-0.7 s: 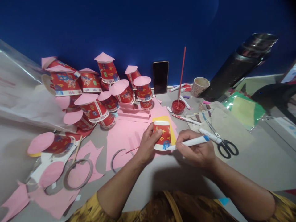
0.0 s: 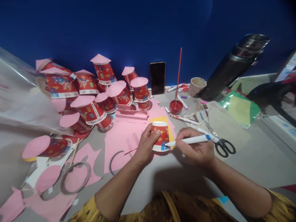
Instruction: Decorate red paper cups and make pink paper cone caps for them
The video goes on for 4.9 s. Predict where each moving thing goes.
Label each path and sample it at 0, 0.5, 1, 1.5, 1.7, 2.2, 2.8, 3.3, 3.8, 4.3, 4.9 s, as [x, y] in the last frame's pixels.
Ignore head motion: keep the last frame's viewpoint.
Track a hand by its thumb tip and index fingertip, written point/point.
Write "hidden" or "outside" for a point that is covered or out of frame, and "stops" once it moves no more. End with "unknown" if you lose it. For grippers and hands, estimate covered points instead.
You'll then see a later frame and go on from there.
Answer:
red patterned paper cup: [160, 136] [160, 136] [156, 133] [152, 131] [155, 134] [155, 135] [155, 136] [156, 137] [156, 137] [157, 138] [157, 139]
white marker with blue end: [190, 140] [189, 140] [196, 130] [195, 142] [193, 140] [187, 146] [187, 145] [185, 144] [190, 141] [186, 143] [187, 142]
left hand: [162, 131]/[162, 126] [160, 129]/[162, 126] [151, 124]/[159, 126] [146, 121]/[155, 124] [150, 124]/[157, 125] [152, 126]/[158, 125] [152, 127]/[159, 126] [153, 128]/[159, 126] [152, 126]/[159, 126] [153, 127]/[161, 130] [154, 129]/[162, 130]
right hand: [177, 141]/[177, 145] [176, 140]/[177, 144] [184, 128]/[183, 132] [185, 141]/[180, 139] [182, 141]/[180, 141] [176, 146]/[174, 148] [175, 145]/[173, 149] [175, 146]/[174, 151] [177, 142]/[176, 145] [174, 144]/[173, 148] [174, 142]/[173, 145]

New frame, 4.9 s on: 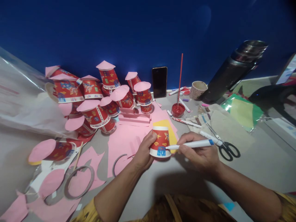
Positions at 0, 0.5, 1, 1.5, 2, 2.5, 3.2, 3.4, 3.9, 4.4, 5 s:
white marker with blue end: [191, 145] [190, 146] [192, 149] [189, 151] [190, 154] [188, 154] [180, 136] [178, 132] [193, 139] [202, 143] [192, 142]
left hand: [158, 132]/[165, 133] [160, 134]/[165, 132] [161, 134]/[164, 131] [161, 135]/[163, 130] [162, 136]/[162, 131] [162, 135]/[162, 131] [155, 130]/[160, 129] [154, 129]/[160, 128] [156, 131]/[162, 131] [159, 134]/[163, 130] [160, 136]/[164, 131]
right hand: [178, 145]/[177, 148] [178, 146]/[177, 148] [179, 148]/[178, 151] [177, 150]/[176, 154] [177, 155]/[176, 159] [177, 156]/[176, 160] [177, 142]/[172, 129] [177, 141]/[170, 131] [186, 142]/[181, 136] [181, 141]/[180, 141] [178, 141]/[176, 140]

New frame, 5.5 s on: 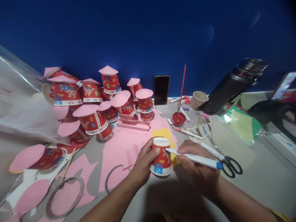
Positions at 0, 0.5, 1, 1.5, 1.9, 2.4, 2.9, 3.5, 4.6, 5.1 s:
right hand: [179, 154]/[177, 155] [180, 154]/[177, 155] [180, 153]/[177, 156] [181, 154]/[178, 157] [181, 155]/[177, 159] [181, 155]/[178, 159] [181, 157]/[177, 162] [182, 156]/[179, 160] [182, 154]/[178, 158] [184, 152]/[180, 157]

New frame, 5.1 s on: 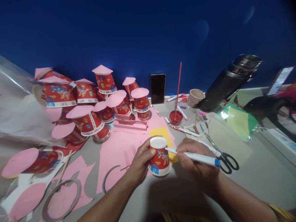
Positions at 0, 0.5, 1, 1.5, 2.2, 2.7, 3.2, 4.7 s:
white marker with blue end: [193, 156] [194, 156] [192, 157] [190, 159] [192, 159] [194, 162] [191, 172] [192, 170]
right hand: [180, 151]/[176, 156] [179, 151]/[177, 156] [179, 153]/[175, 158] [177, 156]/[174, 161] [178, 156]/[176, 161] [179, 158]/[177, 165] [172, 166]/[172, 170] [171, 162]/[173, 169]

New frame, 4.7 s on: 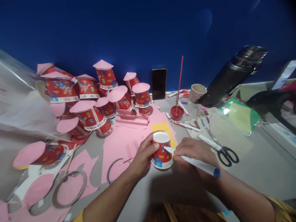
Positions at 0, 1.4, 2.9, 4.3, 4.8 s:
red patterned paper cup: [162, 150] [163, 151] [162, 150] [171, 143] [162, 140]
white marker with blue end: [192, 161] [199, 155] [202, 154] [198, 130] [200, 131]
left hand: [161, 144]/[165, 135] [162, 144]/[166, 136] [160, 143]/[165, 135] [164, 164]/[159, 124] [168, 155]/[159, 126]
right hand: [172, 153]/[173, 160] [181, 149]/[180, 159] [184, 148]/[182, 153] [183, 130]/[186, 127] [185, 131]/[181, 130]

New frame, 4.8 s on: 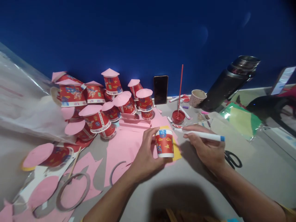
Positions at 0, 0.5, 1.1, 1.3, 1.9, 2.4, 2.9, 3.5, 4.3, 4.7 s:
white marker with blue end: [200, 134] [191, 149] [190, 149] [190, 149] [189, 149] [189, 149] [191, 150] [191, 150] [191, 153] [191, 153]
left hand: [170, 158]/[162, 129] [163, 156]/[159, 130] [163, 155]/[159, 131] [163, 156]/[159, 131] [163, 157]/[159, 132] [163, 157]/[159, 131] [165, 157]/[159, 132] stops
right hand: [186, 133]/[183, 132] [178, 145]/[177, 149] [179, 146]/[176, 150] [179, 147]/[176, 151] [178, 146]/[176, 151] [178, 146]/[177, 151] [179, 147]/[177, 153] [178, 147]/[177, 153] [180, 150]/[178, 156] [180, 149]/[178, 156]

